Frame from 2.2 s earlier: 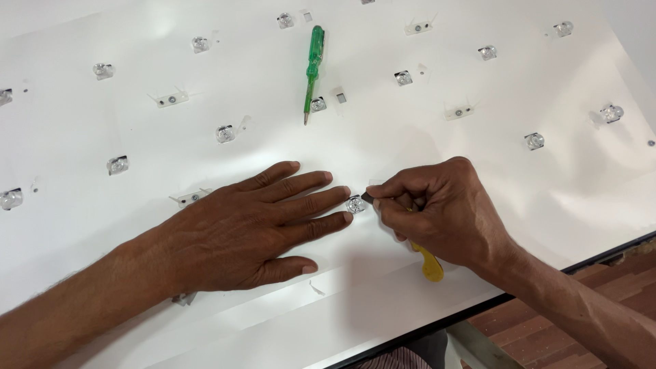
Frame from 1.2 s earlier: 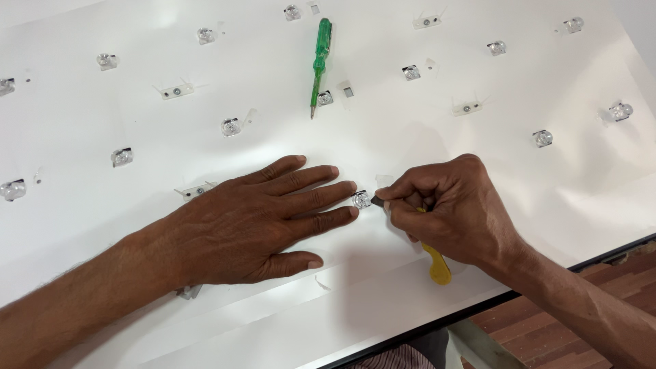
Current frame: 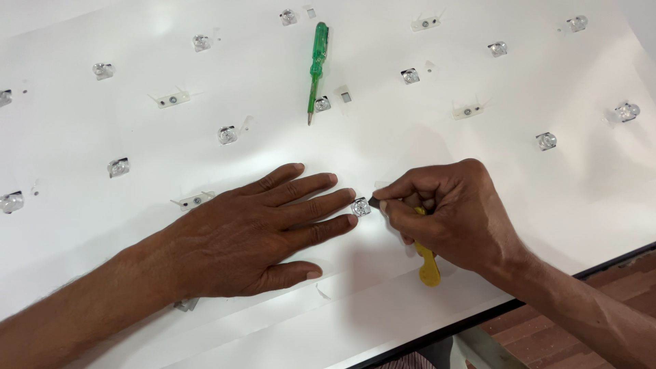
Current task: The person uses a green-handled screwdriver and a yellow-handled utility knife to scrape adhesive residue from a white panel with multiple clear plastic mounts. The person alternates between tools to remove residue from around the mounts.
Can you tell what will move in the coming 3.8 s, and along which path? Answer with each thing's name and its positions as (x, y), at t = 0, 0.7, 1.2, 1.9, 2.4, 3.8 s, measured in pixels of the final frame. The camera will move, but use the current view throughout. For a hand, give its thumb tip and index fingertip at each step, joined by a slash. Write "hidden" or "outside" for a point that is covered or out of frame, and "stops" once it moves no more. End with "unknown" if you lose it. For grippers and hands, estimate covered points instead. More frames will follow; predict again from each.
left hand: (319, 276)/(351, 220) (320, 276)/(349, 220) (319, 282)/(340, 215) (315, 288)/(337, 216) (311, 288)/(336, 206) (309, 283)/(334, 205)
right hand: (388, 203)/(378, 204) (392, 213)/(380, 212) (389, 210)/(381, 195) (399, 205)/(392, 197) (381, 212)/(373, 209) (375, 208)/(372, 213)

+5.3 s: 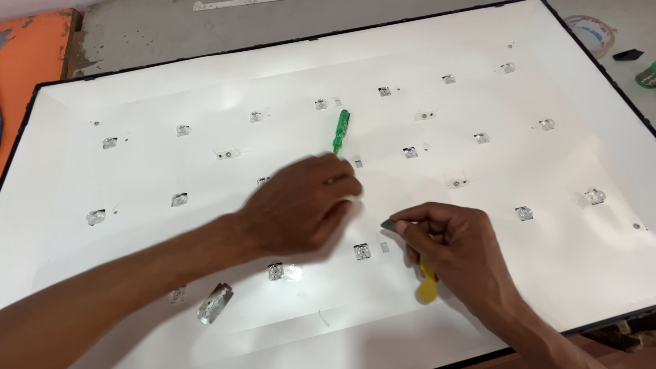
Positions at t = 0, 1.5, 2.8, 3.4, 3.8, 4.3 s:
yellow-handled utility knife: (419, 256) (383, 197) (367, 185) (367, 186) (364, 186) (362, 185)
left hand: (344, 212)/(348, 206) (319, 223)/(333, 188) (315, 230)/(330, 192) stops
right hand: (402, 225)/(391, 228) (361, 179)/(358, 173) (349, 188)/(347, 179) (349, 186)/(352, 181) (350, 192)/(348, 184) (351, 192)/(341, 183)

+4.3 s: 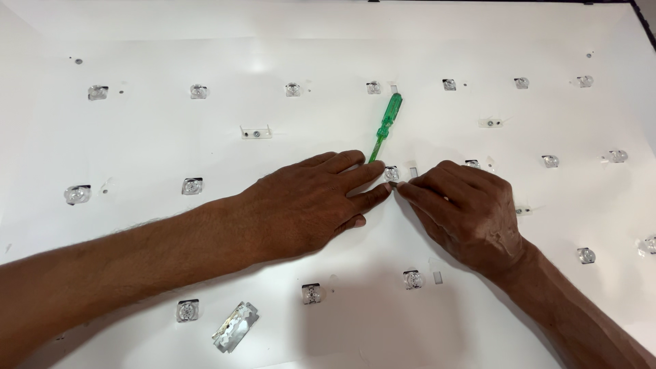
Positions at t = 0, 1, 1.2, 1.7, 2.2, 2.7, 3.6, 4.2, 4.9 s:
yellow-handled utility knife: (422, 191) (422, 189) (421, 189) (430, 192) (437, 183) (435, 189) (450, 196) (428, 203) (427, 206)
left hand: (365, 226)/(384, 189) (365, 228)/(384, 190) (365, 228)/(385, 189) (366, 227)/(385, 189) (364, 226)/(383, 190) (364, 228)/(382, 192) (351, 237)/(365, 187) (362, 249)/(365, 193) (369, 248)/(357, 200)
right hand: (408, 196)/(403, 185) (409, 195)/(405, 189) (406, 193)/(404, 188) (417, 192)/(405, 187) (417, 191)/(411, 185) (416, 190)/(413, 185) (421, 183)/(423, 172) (412, 193)/(411, 182) (411, 190)/(408, 183)

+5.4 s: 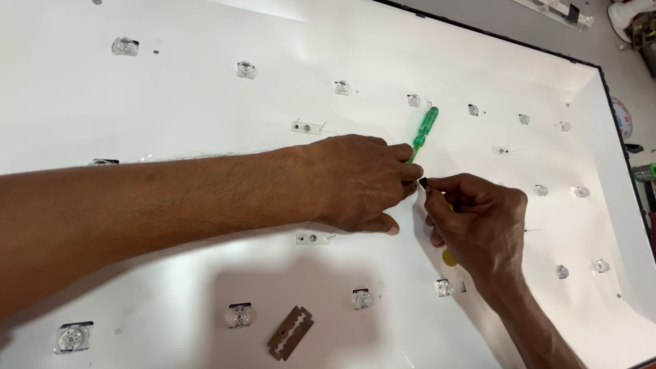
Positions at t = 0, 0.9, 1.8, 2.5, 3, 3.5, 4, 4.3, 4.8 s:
left hand: (393, 237)/(383, 194) (394, 232)/(368, 195) (395, 232)/(363, 196) (394, 234)/(366, 196) (393, 232)/(369, 194) (393, 232)/(363, 197) stops

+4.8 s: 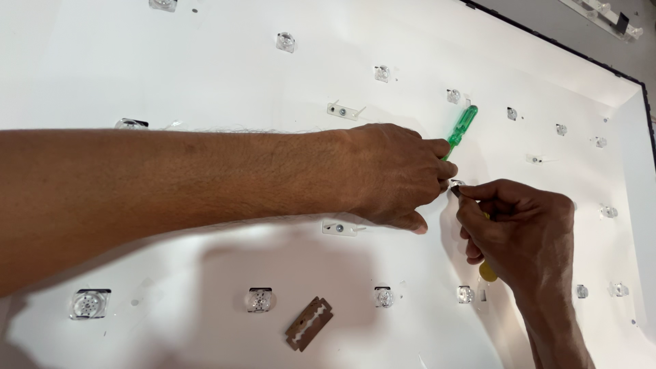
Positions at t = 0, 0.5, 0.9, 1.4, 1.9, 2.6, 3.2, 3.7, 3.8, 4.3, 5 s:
yellow-handled utility knife: (480, 227) (480, 232) (481, 230) (507, 224) (489, 215) (480, 218) stops
left hand: (420, 234)/(391, 192) (422, 235)/(385, 193) (419, 236)/(388, 190) (420, 236)/(384, 191) (410, 235)/(423, 194) (411, 236)/(436, 210) stops
right hand: (463, 200)/(460, 204) (464, 208)/(463, 204) (466, 206)/(466, 198) (502, 195)/(505, 185) (488, 203)/(479, 199) (471, 214)/(463, 199) stops

